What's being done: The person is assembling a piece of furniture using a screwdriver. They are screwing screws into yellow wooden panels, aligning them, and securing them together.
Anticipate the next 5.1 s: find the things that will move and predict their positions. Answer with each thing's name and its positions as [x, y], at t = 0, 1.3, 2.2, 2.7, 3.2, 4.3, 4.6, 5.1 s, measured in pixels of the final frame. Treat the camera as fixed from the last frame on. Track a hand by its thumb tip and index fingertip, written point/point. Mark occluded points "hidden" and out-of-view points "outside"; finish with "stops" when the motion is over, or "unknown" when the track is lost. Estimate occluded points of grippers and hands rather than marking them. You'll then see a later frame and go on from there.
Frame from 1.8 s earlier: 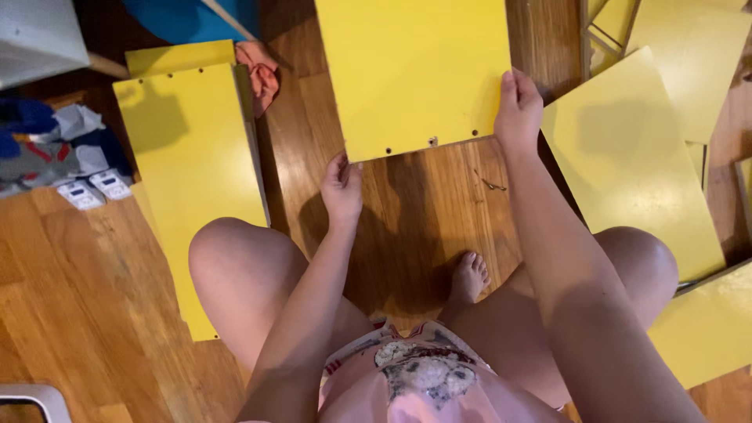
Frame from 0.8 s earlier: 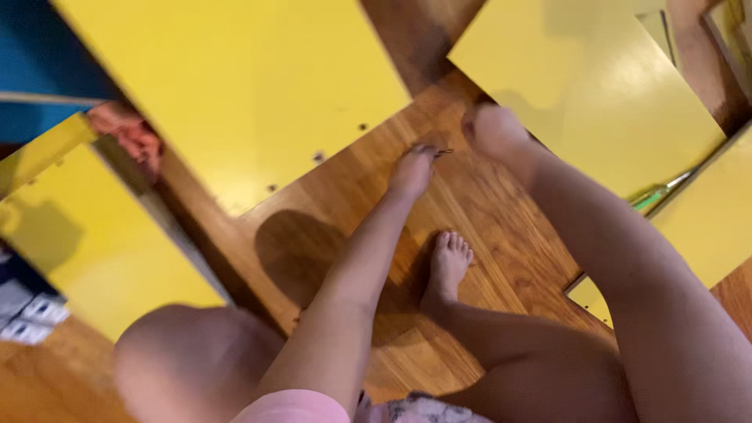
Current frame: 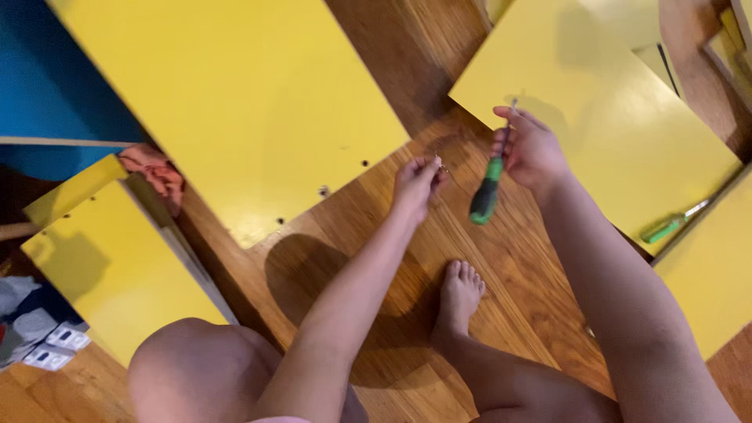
green and black screwdriver: [491, 179] [400, 228] [388, 188] [325, 198] [298, 186] [286, 201] [276, 211] [255, 231]
small dark screw: [442, 168] [333, 166] [334, 159] [334, 156] hidden hidden [322, 173] [322, 173]
left hand: [440, 160]/[436, 164] [338, 149]/[337, 145] [354, 151]/[350, 142] [356, 148]/[353, 141] [351, 147]/[349, 138] [338, 166]/[343, 135] [325, 173]/[327, 134] [327, 174]/[323, 136]
right hand: [507, 120]/[492, 116] [412, 153]/[403, 163] [433, 179]/[424, 155] [391, 162]/[392, 150] [372, 145]/[376, 128] [363, 170]/[348, 133] [329, 174]/[345, 134] [381, 169]/[350, 153]

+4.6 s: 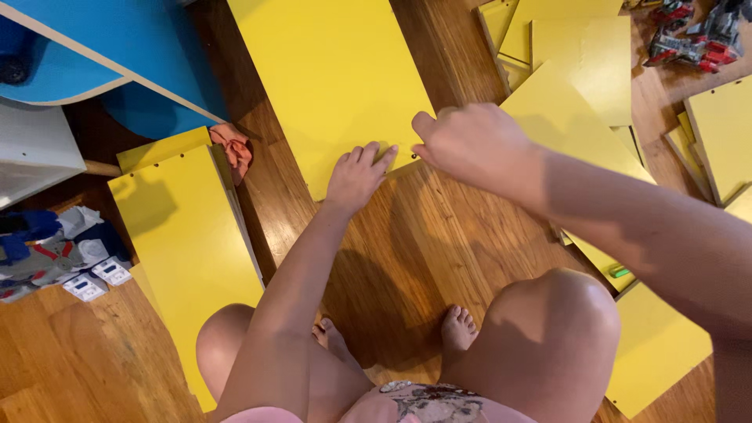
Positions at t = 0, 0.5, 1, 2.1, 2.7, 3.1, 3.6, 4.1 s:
green and black screwdriver: [422, 147] [421, 144] [419, 141] [429, 137] [425, 129] [423, 132] stops
left hand: [382, 177]/[393, 147] [385, 176]/[389, 147] [419, 152]/[412, 151] [419, 155]/[407, 161] stops
right hand: [420, 155]/[435, 132] [453, 159]/[435, 146] [428, 156]/[427, 133] [429, 148]/[428, 124] [419, 152]/[462, 132] [419, 145]/[441, 120] [430, 156]/[426, 125] [422, 144]/[430, 118]

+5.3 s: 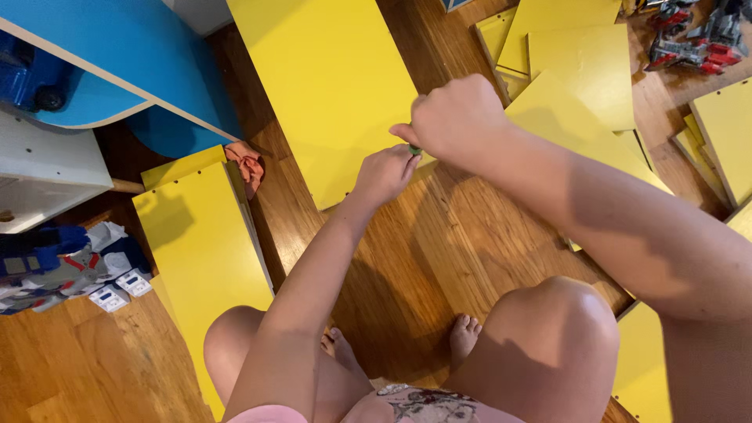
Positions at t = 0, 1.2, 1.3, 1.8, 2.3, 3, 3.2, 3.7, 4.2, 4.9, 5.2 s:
right hand: [408, 141]/[442, 127] [420, 154]/[415, 130] [414, 153]/[419, 129] [412, 153]/[446, 141] [421, 157]/[418, 129] [416, 158]/[418, 133] [417, 155]/[433, 132] [412, 158]/[440, 134] [419, 154]/[424, 132] [406, 159]/[440, 136] [416, 164]/[419, 136]

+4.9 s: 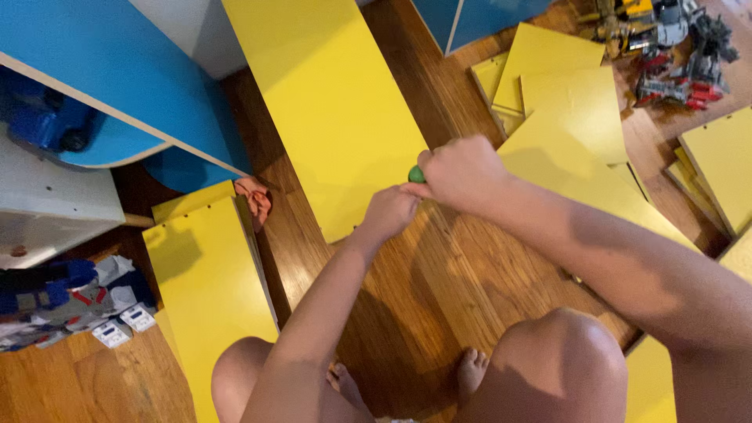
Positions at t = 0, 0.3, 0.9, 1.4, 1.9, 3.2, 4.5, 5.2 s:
green and black screwdriver: [417, 175] [418, 181] [417, 180] [426, 174] hidden [370, 215] [401, 232] [399, 234]
left hand: [421, 197]/[422, 204] [424, 200]/[413, 202] [428, 191]/[419, 188] [433, 199]/[428, 191] [432, 208]/[427, 197] [364, 231]/[369, 222] [342, 239]/[347, 223] [370, 243]/[365, 230]
right hand: [413, 193]/[444, 173] [423, 198]/[425, 173] [388, 172]/[400, 182] [399, 161]/[407, 176] [427, 167]/[422, 183] [358, 190]/[367, 206] [374, 230]/[376, 225] [372, 234]/[376, 230]

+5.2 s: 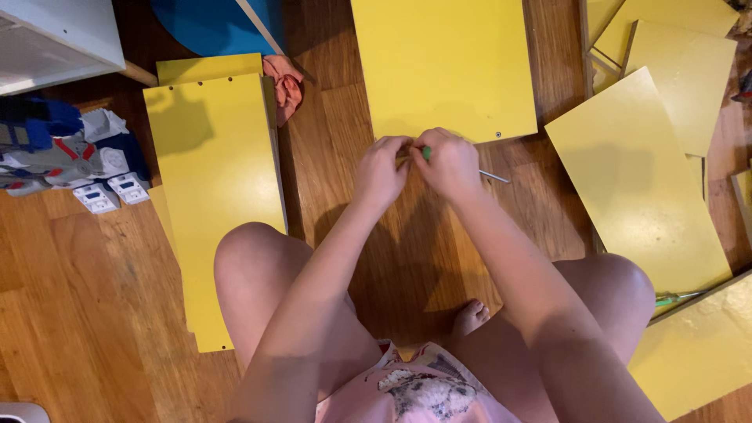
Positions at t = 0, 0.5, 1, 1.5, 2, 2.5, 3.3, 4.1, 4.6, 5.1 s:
green and black screwdriver: [447, 161] [473, 139] [459, 137] [448, 121] [444, 135] [428, 147] [453, 135] [450, 94] [449, 71] [443, 98]
left hand: [409, 160]/[409, 142] [419, 148]/[418, 142] [421, 148]/[420, 142] [429, 144]/[423, 139] [428, 158]/[425, 151] [430, 158]/[430, 141] [437, 153]/[441, 134] [451, 113]/[448, 110] [452, 104]/[445, 88] [446, 116]/[437, 103]
right hand: [416, 150]/[422, 147] [517, 94]/[505, 117] [480, 88]/[471, 117] [434, 94]/[439, 94] [437, 153]/[462, 128] [419, 169]/[452, 143] [476, 142]/[456, 124] [433, 98]/[472, 69] [438, 96]/[457, 57] [456, 110]/[445, 82]

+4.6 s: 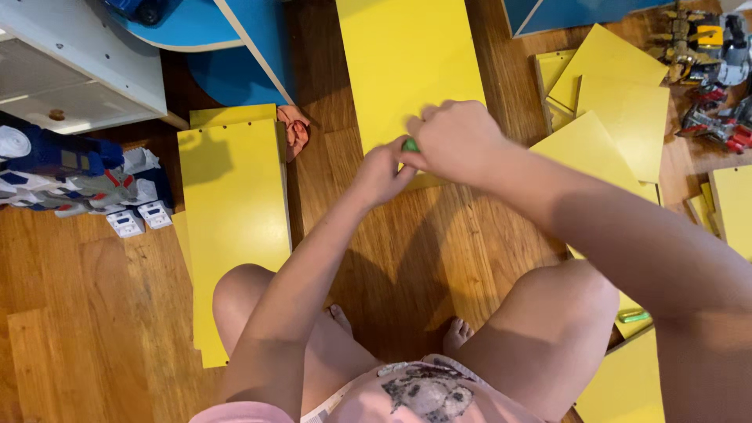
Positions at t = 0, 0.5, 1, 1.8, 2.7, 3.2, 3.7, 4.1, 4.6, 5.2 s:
green and black screwdriver: [410, 146] [407, 163] [407, 155] [407, 149] [404, 164] [402, 155] [402, 166] [411, 163] [403, 151] [405, 161]
left hand: [420, 165]/[415, 154] [418, 174]/[411, 164] [413, 170]/[406, 168] [415, 169]/[408, 165] [416, 177]/[408, 170] [413, 178]/[412, 164] [419, 181]/[414, 176] [417, 173]/[412, 159] [415, 175]/[418, 176] [411, 177]/[406, 169]
right hand: [403, 163]/[416, 136] [416, 172]/[408, 153] [408, 163]/[405, 143] [401, 164]/[409, 141] [402, 177]/[401, 155] [397, 168]/[422, 155] [399, 180]/[428, 162] [410, 147]/[441, 146] [397, 163]/[435, 151] [410, 169]/[404, 150]

